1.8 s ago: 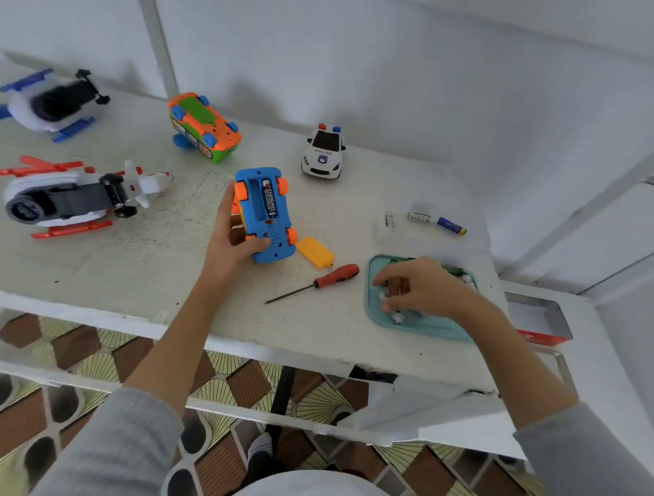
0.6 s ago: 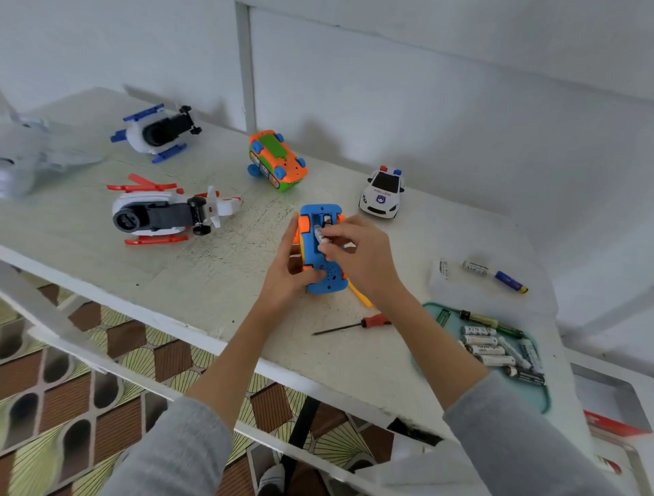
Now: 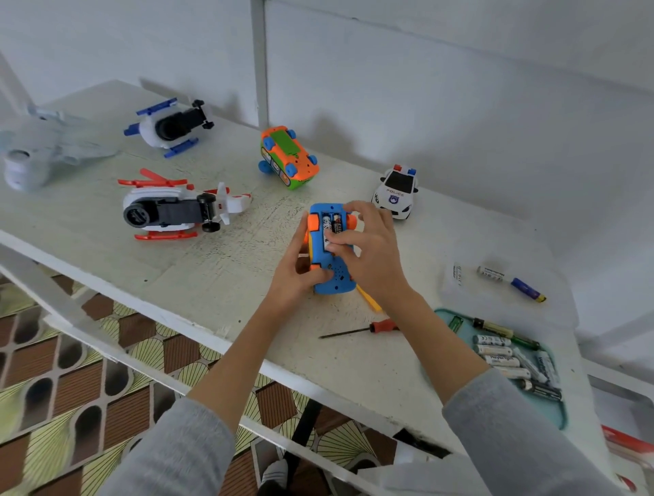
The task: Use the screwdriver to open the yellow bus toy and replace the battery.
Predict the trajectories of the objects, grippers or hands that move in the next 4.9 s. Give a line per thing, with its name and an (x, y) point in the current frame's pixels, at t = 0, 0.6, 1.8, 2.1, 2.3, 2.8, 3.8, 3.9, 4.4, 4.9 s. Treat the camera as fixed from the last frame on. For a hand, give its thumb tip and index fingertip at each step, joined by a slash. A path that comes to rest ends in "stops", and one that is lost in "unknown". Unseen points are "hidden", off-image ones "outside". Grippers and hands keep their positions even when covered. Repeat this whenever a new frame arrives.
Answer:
yellow battery cover: (369, 299) (369, 299) (382, 244) (348, 230) (330, 227) (327, 227) stops
left hand: (328, 273)/(310, 215) (329, 273)/(311, 215) (325, 264)/(302, 213) stops
right hand: (330, 236)/(328, 240) (337, 232)/(326, 227) (386, 255)/(382, 233) (352, 243)/(348, 219) (335, 244)/(332, 216) (335, 240)/(331, 216) (335, 239)/(328, 214) (334, 239)/(327, 213) (328, 246)/(327, 217) (335, 241)/(327, 214)

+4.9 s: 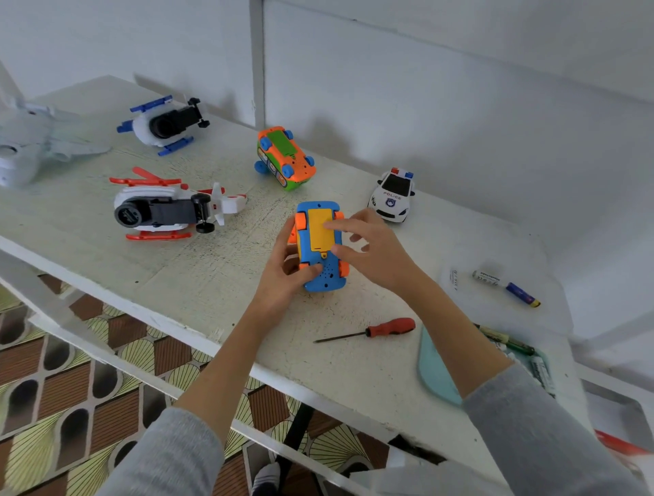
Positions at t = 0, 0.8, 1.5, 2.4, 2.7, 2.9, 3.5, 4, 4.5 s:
yellow toy bus with blue underside: (320, 246) (320, 246) (319, 246) (317, 246) (315, 246) (316, 247) (309, 244) stops
red-handled screwdriver: (369, 331) (380, 320) (384, 283) (381, 279) (383, 283) (384, 282) (380, 276) stops
right hand: (332, 244)/(324, 217) (392, 333)/(384, 316) (387, 291)/(382, 275) (384, 284)/(379, 269) (385, 287)/(382, 271) (387, 276)/(390, 266) (383, 277)/(393, 277) (380, 276)/(387, 272) (375, 284)/(386, 269)

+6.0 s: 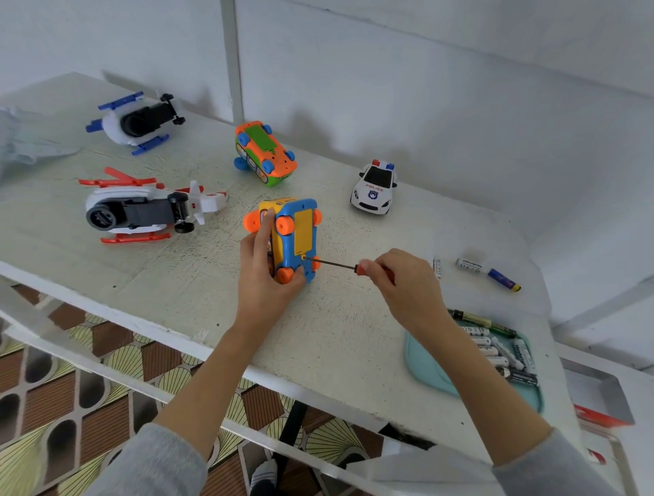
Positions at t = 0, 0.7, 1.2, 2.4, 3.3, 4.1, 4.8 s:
yellow battery cover: (302, 231) (301, 230) (305, 233) (305, 232) (304, 233) (290, 226) (303, 232)
red-handled screwdriver: (359, 269) (357, 271) (360, 270) (360, 267) (357, 267) (378, 327) (380, 331)
left hand: (303, 266)/(267, 211) (302, 264)/(267, 210) (308, 266)/(269, 210) (308, 265)/(268, 210) (307, 267)/(268, 211) (294, 263)/(254, 210) (298, 269)/(265, 216)
right hand: (360, 259)/(371, 273) (355, 281)/(368, 268) (358, 278)/(369, 266) (359, 269)/(365, 262) (355, 271)/(359, 269) (380, 332)/(375, 321) (374, 318)/(368, 306)

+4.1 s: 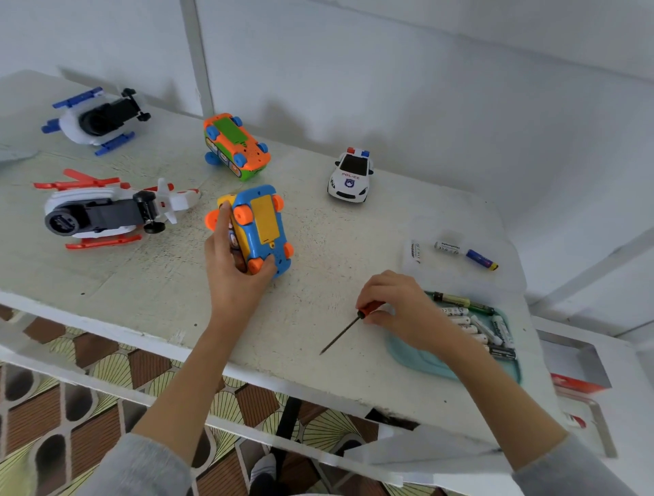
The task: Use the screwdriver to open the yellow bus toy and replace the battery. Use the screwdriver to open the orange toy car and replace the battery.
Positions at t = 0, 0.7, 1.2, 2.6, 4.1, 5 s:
yellow toy bus with blue underside: (255, 230) (265, 233) (269, 237) (272, 236) stops
yellow battery cover: (265, 219) (278, 225) hidden hidden hidden hidden
orange and green toy car: (236, 146) (236, 146) (236, 146) (236, 146) (231, 137) (250, 103)
left hand: (271, 257)/(226, 205) (276, 262)/(238, 210) (293, 264)/(244, 221) (279, 255)/(252, 218) (249, 149)/(211, 129) (257, 127)/(221, 73)
right hand: (362, 320)/(356, 309) (356, 306)/(349, 295) (262, 216)/(257, 192) (293, 199)/(282, 194) (272, 137)/(255, 119) (269, 97)/(253, 73)

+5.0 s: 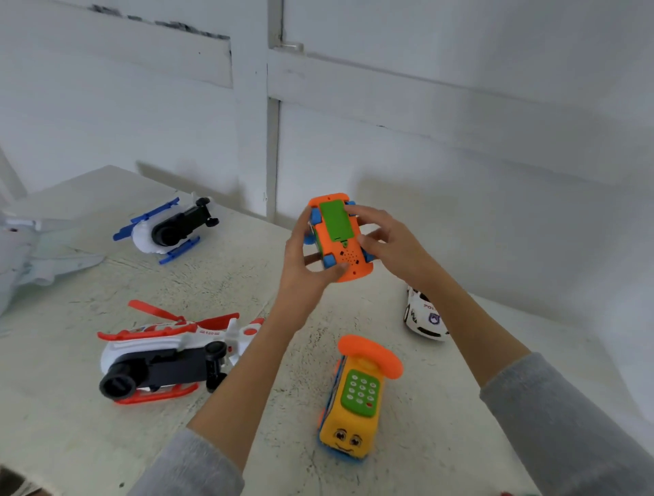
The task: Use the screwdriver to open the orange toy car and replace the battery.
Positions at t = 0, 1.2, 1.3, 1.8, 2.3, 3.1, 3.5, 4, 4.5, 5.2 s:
orange and green toy car: (338, 237) outside outside outside (493, 475) (493, 474) (497, 482) (496, 480) (499, 484) (505, 493)
left hand: (346, 265)/(315, 209) outside/(502, 419) outside/(494, 419) outside/(458, 418) (457, 471)/(454, 408) (462, 475)/(456, 412) (468, 483)/(464, 415) (461, 479)/(467, 424) (465, 486)/(469, 424) (472, 493)/(474, 425)
right hand: (361, 233)/(346, 208) (546, 463)/(538, 406) (536, 463)/(526, 404) (541, 484)/(543, 439) outside outside outside outside outside outside

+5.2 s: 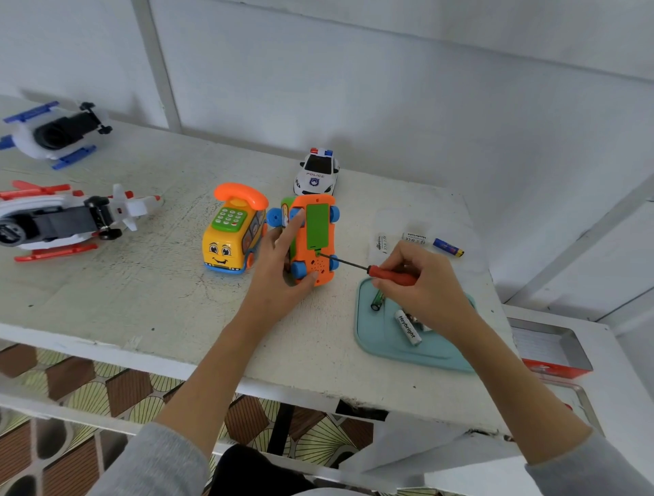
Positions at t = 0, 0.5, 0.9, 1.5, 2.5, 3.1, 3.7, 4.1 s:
red-handled screwdriver: (371, 270) (372, 262) (375, 264) (377, 268) (381, 262) stops
right hand: (372, 279)/(383, 275) (371, 260)/(382, 269) (378, 244)/(387, 272) (384, 249)/(383, 279) (383, 249)/(391, 265) (386, 266)/(379, 256) (389, 254)/(386, 260) (386, 258)/(377, 246)

